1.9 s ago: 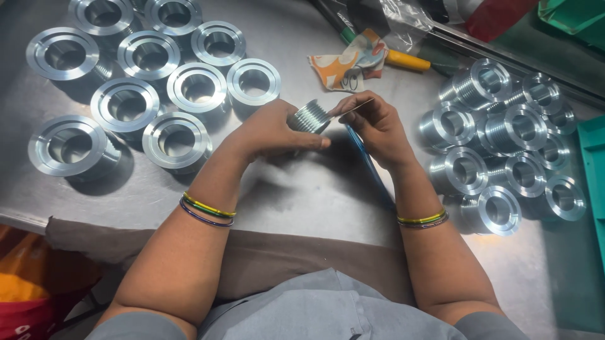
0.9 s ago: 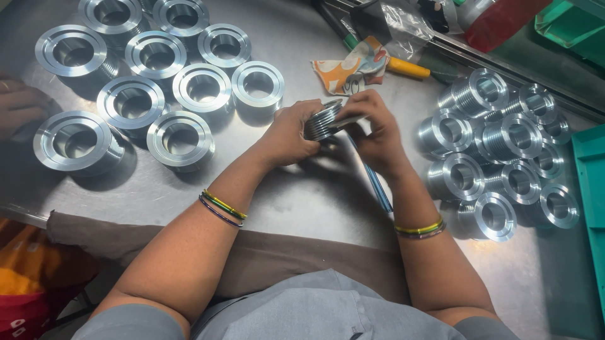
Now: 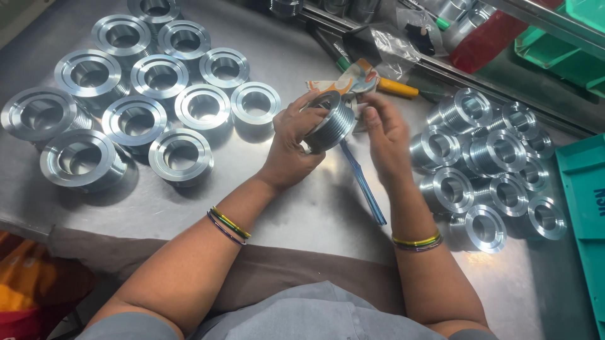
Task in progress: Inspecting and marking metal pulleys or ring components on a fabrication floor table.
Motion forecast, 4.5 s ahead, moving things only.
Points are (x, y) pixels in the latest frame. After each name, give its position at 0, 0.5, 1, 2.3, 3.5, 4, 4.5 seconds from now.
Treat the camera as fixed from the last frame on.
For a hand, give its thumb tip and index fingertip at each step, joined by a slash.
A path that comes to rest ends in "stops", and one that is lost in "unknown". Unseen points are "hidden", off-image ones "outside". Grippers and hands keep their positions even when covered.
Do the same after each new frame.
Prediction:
grooved steel pulley: (328, 122) (328, 122) (334, 125) (314, 133) (383, 141) (463, 143) (471, 144)
grooved steel pulley: (255, 107) (255, 107) (255, 107) (255, 107) (255, 107) (286, 121) (316, 107)
small gray abrasive sheet: (359, 129) (373, 122) stops
left hand: (327, 146)/(334, 126) (335, 152)/(326, 114) (339, 154)/(333, 117) (280, 98)/(315, 109) (331, 133)/(311, 107) (317, 144)/(301, 132) (331, 123)/(327, 111)
right hand: (366, 114)/(370, 94) (337, 140)/(342, 99) (337, 143)/(343, 100) (346, 134)/(332, 123) (380, 172)/(391, 156) (449, 145)/(466, 134) (352, 123)/(317, 138)

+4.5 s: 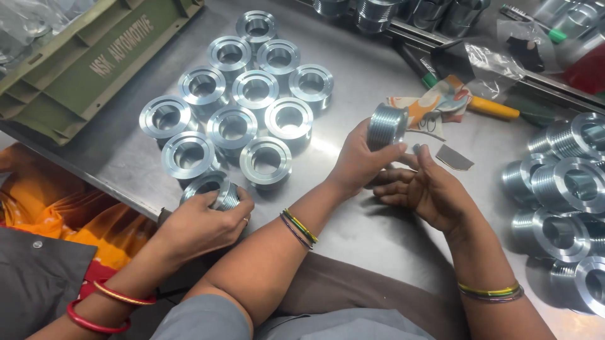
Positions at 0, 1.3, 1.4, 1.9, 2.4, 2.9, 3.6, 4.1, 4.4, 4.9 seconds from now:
grooved steel pulley: (388, 127) (414, 151) (415, 151) (411, 148) (409, 147) (406, 150) (409, 149) (390, 141) (392, 148) (384, 142)
left hand: (401, 143)/(398, 130) (406, 185)/(415, 149) (405, 185)/(415, 149) (414, 180)/(413, 146) (410, 174)/(413, 149) (400, 174)/(410, 143) (404, 176)/(406, 150) (361, 123)/(378, 129) (362, 124)/(381, 138) (355, 118)/(393, 125)
right hand: (425, 144)/(384, 157) (452, 139)/(405, 147) (449, 141)/(404, 149) (401, 172)/(427, 120) (418, 157)/(427, 126) (443, 134)/(408, 137) (427, 146)/(419, 129) (421, 152)/(404, 145) (427, 148)/(409, 140) (398, 177)/(417, 127)

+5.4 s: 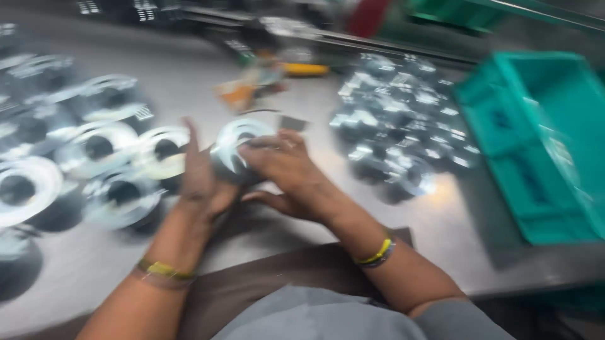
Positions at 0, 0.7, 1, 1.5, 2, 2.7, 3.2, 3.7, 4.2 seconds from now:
grooved steel pulley: (241, 148) (453, 125) (448, 122) (441, 119) stops
grooved steel pulley: (163, 153) (214, 139) (195, 147) (187, 138) (205, 136) (189, 134) (207, 129) (237, 125) (236, 126)
left hand: (183, 121)/(254, 127) (249, 143)/(225, 121) (235, 166)/(214, 164) (193, 124)/(197, 126) (245, 148)/(236, 142) (240, 154)/(238, 137) (239, 156)/(206, 128) (245, 153)/(234, 128) (245, 152)/(234, 126)
right hand: (247, 197)/(240, 153) (445, 138)/(454, 131) (436, 75)/(448, 57) (240, 127)/(236, 116) (264, 115)/(234, 134) (260, 118)/(220, 144) (261, 118)/(235, 131) (255, 103)/(217, 128) (253, 102)/(226, 129)

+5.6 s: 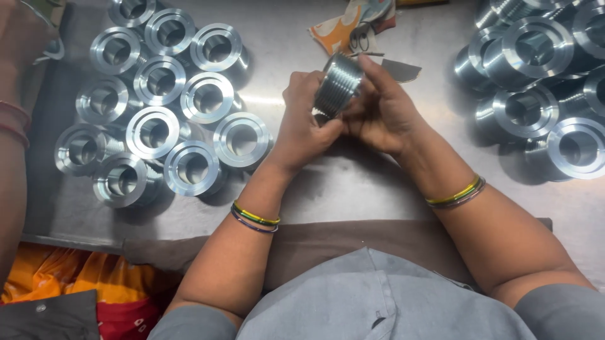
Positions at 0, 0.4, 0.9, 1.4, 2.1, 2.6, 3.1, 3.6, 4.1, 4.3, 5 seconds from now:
grooved steel pulley: (337, 86) (321, 79) (331, 94) (310, 85) (347, 107) (585, 84) (549, 77) stops
grooved steel pulley: (208, 98) (208, 98) (208, 98) (208, 98) (208, 98) (197, 84) (236, 73) (301, 74) (299, 83) (290, 85) (305, 82)
left hand: (339, 120)/(330, 79) (300, 80)/(310, 72) (292, 74)/(325, 80) (266, 74)/(301, 76) (297, 66)/(363, 83) (256, 84)/(209, 83) (245, 63)/(239, 64) (320, 102)/(308, 70) (314, 107)/(306, 75) (314, 108)/(312, 75) (321, 111)/(315, 76)
right hand: (365, 56)/(329, 66) (360, 67)/(335, 79) (330, 84)/(331, 72) (321, 109)/(325, 66) (346, 155)/(344, 122) (539, 121)/(566, 105) (399, 85)/(402, 55) (340, 48)/(297, 87) (334, 56)/(306, 71) (317, 75)/(310, 53) (334, 57)/(314, 57)

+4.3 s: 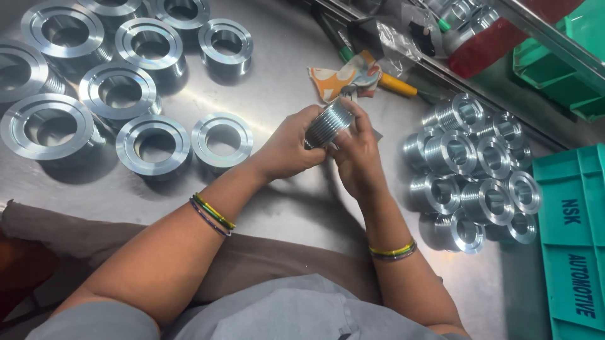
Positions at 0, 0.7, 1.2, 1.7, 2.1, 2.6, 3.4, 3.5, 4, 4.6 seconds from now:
grooved steel pulley: (330, 126) (340, 128) (321, 118) (329, 98) (318, 125) (423, 222) (511, 263) (519, 267) stops
grooved steel pulley: (222, 143) (222, 143) (222, 143) (222, 143) (222, 143) (222, 143) (283, 123) (289, 116) (334, 125) (335, 123)
left hand: (328, 150)/(335, 122) (330, 154)/(336, 123) (306, 109)/(314, 110) (301, 75)/(324, 84) (283, 80)/(335, 100) (341, 160)/(324, 137) (299, 149)/(290, 135) (309, 132)/(298, 120) (326, 155)/(335, 125) (335, 150)/(337, 126)
right hand: (350, 126)/(341, 104) (363, 117)/(339, 107) (356, 127)/(334, 124) (323, 118)/(353, 68) (332, 141)/(329, 109) (398, 246)/(423, 221) (484, 167)/(493, 159) (422, 145)/(419, 133) (369, 116)/(320, 119) (346, 138)/(351, 101)

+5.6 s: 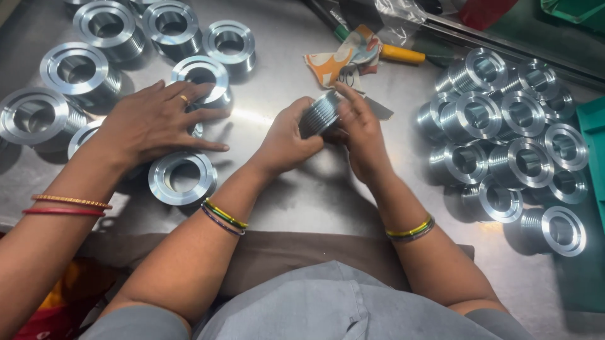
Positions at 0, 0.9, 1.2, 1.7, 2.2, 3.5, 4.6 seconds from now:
grooved steel pulley: (321, 114) (321, 117) (305, 120) (361, 146) outside outside hidden
grooved steel pulley: (200, 83) (200, 83) (200, 83) (200, 83) hidden (277, 94) (327, 108)
left hand: (322, 141)/(324, 121) (303, 96)/(316, 103) (277, 94)/(317, 98) (324, 94)/(368, 130) (298, 114)/(267, 107) (307, 104)/(290, 111) (327, 135)/(327, 100)
right hand: (328, 118)/(338, 87) (316, 149)/(340, 79) (326, 151)/(319, 111) (356, 179)/(355, 159) (557, 234)/(582, 234) (545, 151)/(584, 139) (358, 86)/(326, 90)

